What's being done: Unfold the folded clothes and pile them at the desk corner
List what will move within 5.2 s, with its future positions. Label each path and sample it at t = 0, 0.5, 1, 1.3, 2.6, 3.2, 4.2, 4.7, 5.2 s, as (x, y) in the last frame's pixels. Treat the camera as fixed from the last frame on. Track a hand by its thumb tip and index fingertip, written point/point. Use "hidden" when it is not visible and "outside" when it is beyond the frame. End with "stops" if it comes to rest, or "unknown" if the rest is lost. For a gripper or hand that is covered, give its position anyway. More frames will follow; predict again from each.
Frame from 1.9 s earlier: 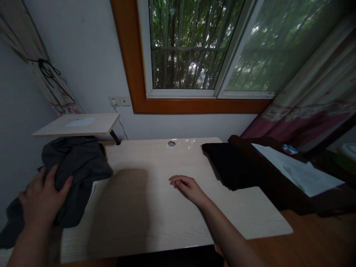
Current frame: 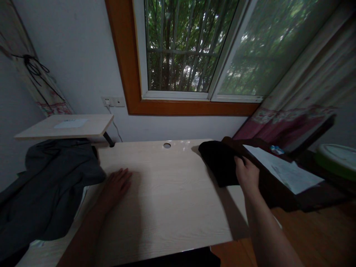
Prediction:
black T-shirt with pink lettering: (221, 162) (178, 165) (157, 180) (158, 182) (162, 196) (166, 188) (163, 190) (173, 180) (172, 180)
left hand: (129, 183)/(131, 174) (129, 186)/(133, 177) (132, 190)/(137, 182) (136, 193)/(137, 178) (122, 167)/(120, 166) (139, 171)/(140, 167) (148, 186)/(150, 172) (134, 150)/(137, 135) (128, 157)/(125, 151)
right hand: (237, 157)/(234, 155) (203, 146)/(199, 146) (184, 158)/(181, 155) (186, 163)/(184, 161) (199, 149)/(198, 149) (204, 158)/(205, 153) (171, 164)/(168, 163) (194, 161)/(193, 159) (191, 202)/(191, 204)

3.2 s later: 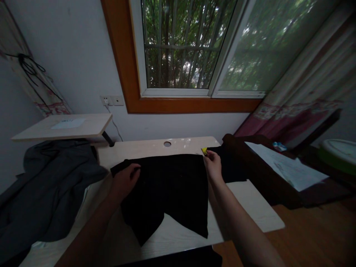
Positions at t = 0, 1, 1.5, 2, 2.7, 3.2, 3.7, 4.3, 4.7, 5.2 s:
black T-shirt with pink lettering: (166, 190) (163, 190) (172, 180) (167, 183) (171, 185) (164, 161) (166, 171) (165, 171) (163, 179) (161, 183)
left hand: (139, 170)/(140, 167) (148, 186)/(151, 171) (134, 149)/(136, 134) (128, 156)/(124, 151) (141, 195)/(148, 193) (82, 164)/(82, 161) (101, 182)/(114, 174) (95, 184)/(103, 181) (122, 174)/(125, 170) (138, 181)/(139, 173)
right hand: (205, 156)/(207, 152) (172, 163)/(169, 161) (195, 159)/(193, 158) (192, 202)/(192, 204) (186, 154)/(186, 152) unknown

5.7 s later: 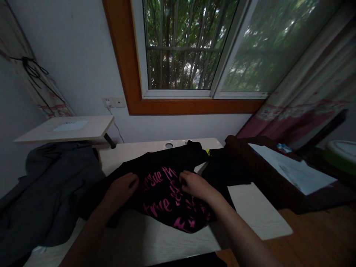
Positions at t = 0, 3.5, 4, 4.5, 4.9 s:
black T-shirt with pink lettering: (162, 188) hidden hidden (54, 165) (55, 164)
right hand: (185, 186)/(181, 184) (181, 172)/(176, 172) (183, 174)/(178, 174) stops

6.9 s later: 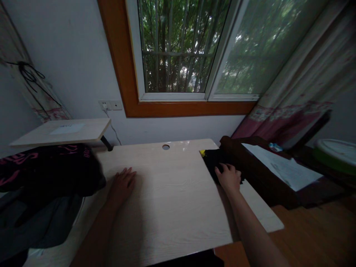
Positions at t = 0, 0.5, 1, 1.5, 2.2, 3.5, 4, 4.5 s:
black T-shirt with yellow and white print: (220, 165) (203, 167) (163, 180) (153, 186) (154, 185) (142, 184) (150, 170) (149, 180)
left hand: (133, 180)/(136, 174) (133, 180)/(135, 174) (132, 180)/(135, 174) (132, 179)/(135, 174) (154, 201)/(153, 191) unknown
right hand: (218, 168)/(221, 164) (205, 170)/(204, 170) (162, 184)/(159, 184) (164, 176)/(163, 172) (165, 178)/(164, 178) (190, 155)/(190, 154) (229, 137)/(231, 139) (188, 158)/(187, 156)

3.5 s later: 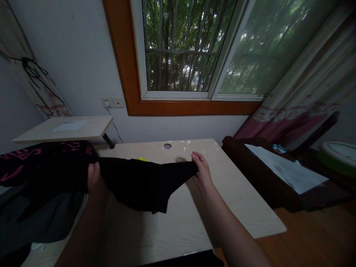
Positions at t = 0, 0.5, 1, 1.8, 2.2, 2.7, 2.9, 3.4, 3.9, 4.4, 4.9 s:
black T-shirt with yellow and white print: (145, 182) (153, 169) (152, 179) (152, 187) (152, 187) (153, 191) stops
right hand: (193, 154)/(193, 153) (234, 138)/(236, 140) (191, 158)/(190, 155) (173, 191)/(177, 195) (171, 182)/(167, 178) (180, 177)/(179, 177) (188, 176)/(188, 176) stops

